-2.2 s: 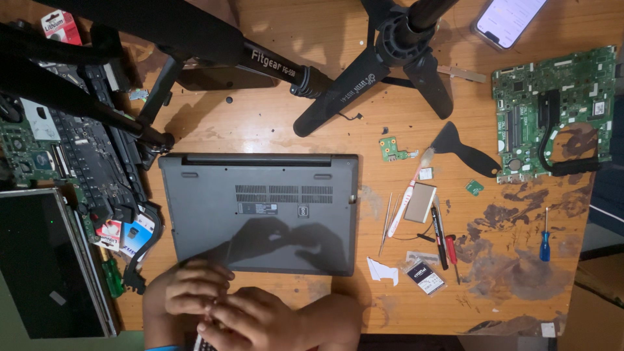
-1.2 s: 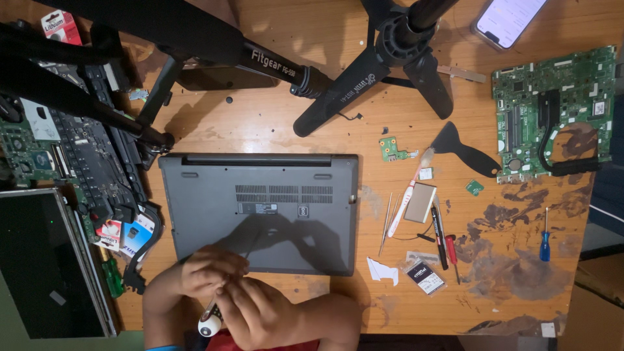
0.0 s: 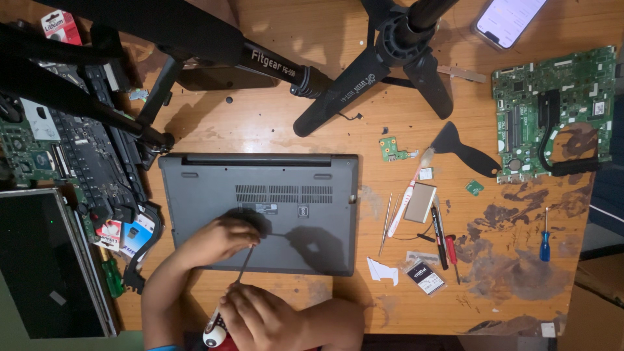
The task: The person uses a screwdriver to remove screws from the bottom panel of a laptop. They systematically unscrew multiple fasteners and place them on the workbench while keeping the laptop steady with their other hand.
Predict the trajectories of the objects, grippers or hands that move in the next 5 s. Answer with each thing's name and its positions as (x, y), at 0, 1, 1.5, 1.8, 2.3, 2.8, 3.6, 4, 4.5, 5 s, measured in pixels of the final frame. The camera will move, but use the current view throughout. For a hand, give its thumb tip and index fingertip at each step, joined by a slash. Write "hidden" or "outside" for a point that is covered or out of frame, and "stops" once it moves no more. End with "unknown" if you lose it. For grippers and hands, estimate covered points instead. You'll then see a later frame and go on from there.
left hand: (249, 245)/(255, 243) (247, 245)/(255, 243) (240, 281)/(254, 263) (242, 283)/(251, 267) (238, 278)/(247, 267) (228, 278)/(238, 263) (224, 287)/(234, 281) (223, 278)/(236, 274) (227, 288)/(241, 282) (229, 278)/(239, 271)
right hand: (227, 307)/(229, 297) (223, 306)/(225, 293) (204, 319)/(199, 304) (212, 316)/(205, 308) (211, 323)/(208, 310) (204, 332)/(207, 301) (210, 334)/(200, 320) (216, 334)/(205, 320) (214, 325)/(195, 325) (209, 332)/(205, 313)

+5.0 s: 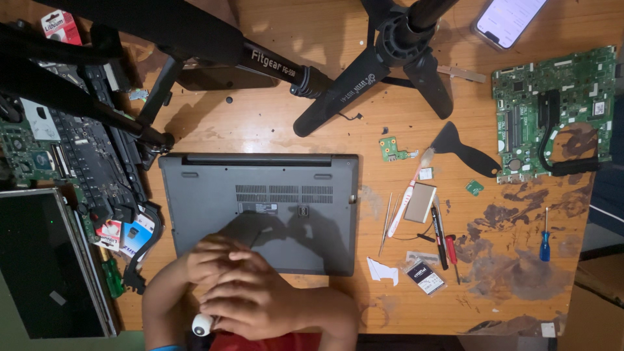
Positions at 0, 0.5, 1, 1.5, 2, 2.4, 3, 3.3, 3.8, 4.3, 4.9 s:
white and red handled screwdriver: (225, 286) (226, 281) (226, 282) (225, 279) (224, 272) (228, 274) (232, 279) (233, 283) (240, 290) (244, 280) (253, 278)
dark gray laptop: (260, 214) (260, 214) (260, 214) (260, 214) (256, 203) (257, 202) (257, 203) (260, 207) (278, 206) (273, 194) (271, 192)
left hand: (229, 278)/(239, 272) (221, 280)/(225, 276) (223, 280)/(227, 272) (236, 267)/(238, 267) (233, 260)/(237, 259) (236, 263)/(242, 261) (237, 269)/(242, 266) (240, 273)/(244, 271) (251, 276)/(255, 275) (254, 263)/(257, 261) (262, 265)/(263, 264)
right hand: (209, 332)/(206, 313) (208, 321)/(209, 301) (207, 321)/(208, 301) (258, 224)/(262, 196) (257, 198)/(255, 170) (257, 199)/(255, 170) (257, 201)/(256, 172) (263, 205)/(262, 177) (281, 203)/(284, 176) (275, 191)/(274, 163) (273, 192)/(271, 164)

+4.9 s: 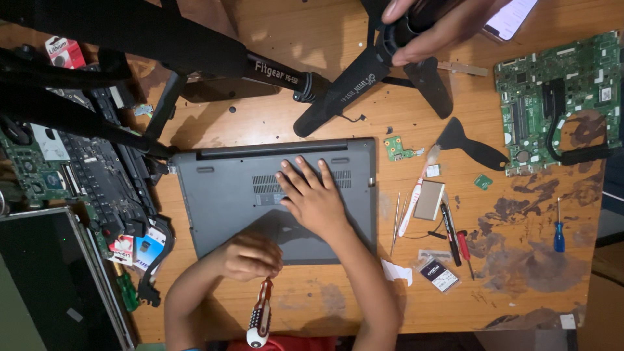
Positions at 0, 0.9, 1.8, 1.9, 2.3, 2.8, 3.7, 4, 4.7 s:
white and red handled screwdriver: (266, 289) (258, 250) (258, 259) (257, 260) (249, 266) (255, 267) (255, 266) (259, 266) (251, 271)
left hand: (275, 275)/(276, 274) (268, 249)/(272, 241) (270, 245)/(272, 234) (262, 245)/(267, 217) (262, 221)/(254, 174) (264, 222)/(248, 175) (270, 248)/(273, 241) (274, 246)/(276, 239) (256, 265)/(272, 247)
right hand: (282, 201)/(279, 175) (261, 264)/(240, 220) (245, 286)/(247, 266) (244, 286)/(243, 266) (237, 290)/(232, 272) (244, 294)/(239, 273) (247, 297)/(241, 275) (241, 286)/(242, 271) (233, 320)/(218, 292)

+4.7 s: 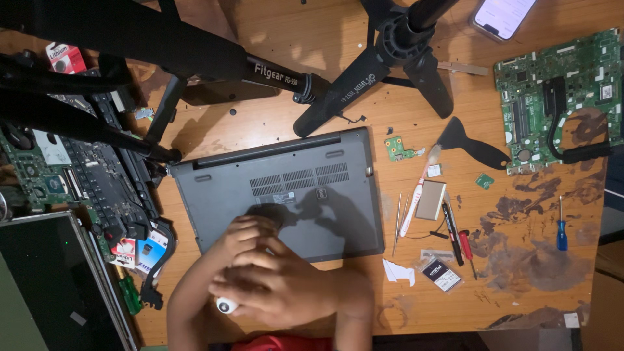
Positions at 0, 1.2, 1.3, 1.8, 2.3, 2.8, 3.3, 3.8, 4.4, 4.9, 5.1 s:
left hand: (255, 265)/(271, 247) (276, 248)/(278, 239) (277, 246)/(280, 240) (274, 260)/(274, 244) (259, 266)/(269, 239) (275, 254)/(284, 244) (266, 259)/(275, 243) (271, 255)/(273, 249) (264, 271)/(270, 245) (263, 255)/(270, 243) (264, 268)/(267, 251)
right hand: (231, 319)/(216, 291) (242, 320)/(235, 303) (228, 335)/(225, 310) (231, 327)/(223, 289) (236, 304)/(220, 278) (243, 320)/(222, 301) (247, 310)/(230, 280) (240, 306)/(230, 284) (232, 303)/(236, 282) (234, 286)/(221, 268) (233, 297)/(240, 266)

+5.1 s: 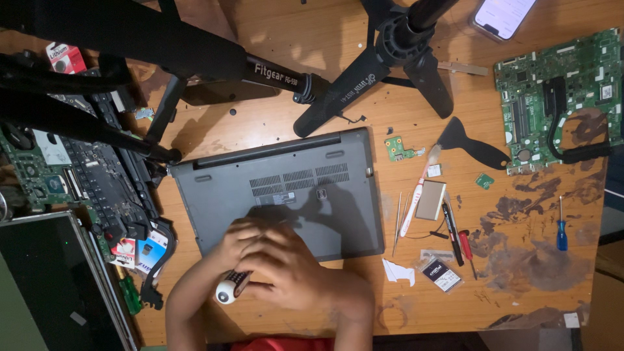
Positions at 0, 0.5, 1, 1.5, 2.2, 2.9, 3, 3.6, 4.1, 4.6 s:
left hand: (264, 268)/(267, 251) (266, 272)/(267, 249) (265, 263)/(270, 246) (268, 258)/(269, 244) (276, 239)/(271, 234) (275, 247)/(275, 241) (277, 244)/(276, 239) (274, 254)/(274, 240) (277, 256)/(277, 244) (260, 262)/(265, 243)
right hand: (233, 296)/(240, 266) (240, 295)/(245, 270) (241, 296)/(238, 271) (254, 280)/(249, 260) (261, 268)/(256, 237) (257, 281)/(254, 263) (254, 275)/(254, 261) (253, 279)/(251, 261) (245, 275)/(248, 259) (249, 279)/(243, 261)

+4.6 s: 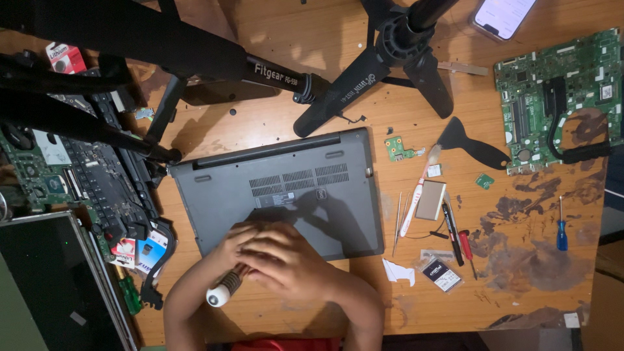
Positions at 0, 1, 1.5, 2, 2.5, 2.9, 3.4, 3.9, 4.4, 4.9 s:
white and red handled screwdriver: (242, 268) (253, 270) (258, 270) (256, 268) (263, 268) stops
left hand: (260, 263)/(265, 244) (272, 258)/(276, 244) (269, 263)/(269, 246) (270, 252)/(271, 246) (253, 225)/(258, 213) (215, 122)/(203, 83) (216, 117)/(207, 79) (224, 120)/(208, 86) (225, 129)/(211, 97) (220, 154)/(215, 141)
right hand: (248, 279)/(242, 261) (252, 286)/(245, 265) (253, 275)/(255, 263) (253, 281)/(251, 262) (262, 273)/(255, 264) (266, 271)/(260, 263) (263, 272)/(257, 265) (264, 277)/(258, 267) (268, 273)/(260, 265) (266, 272)/(261, 265)

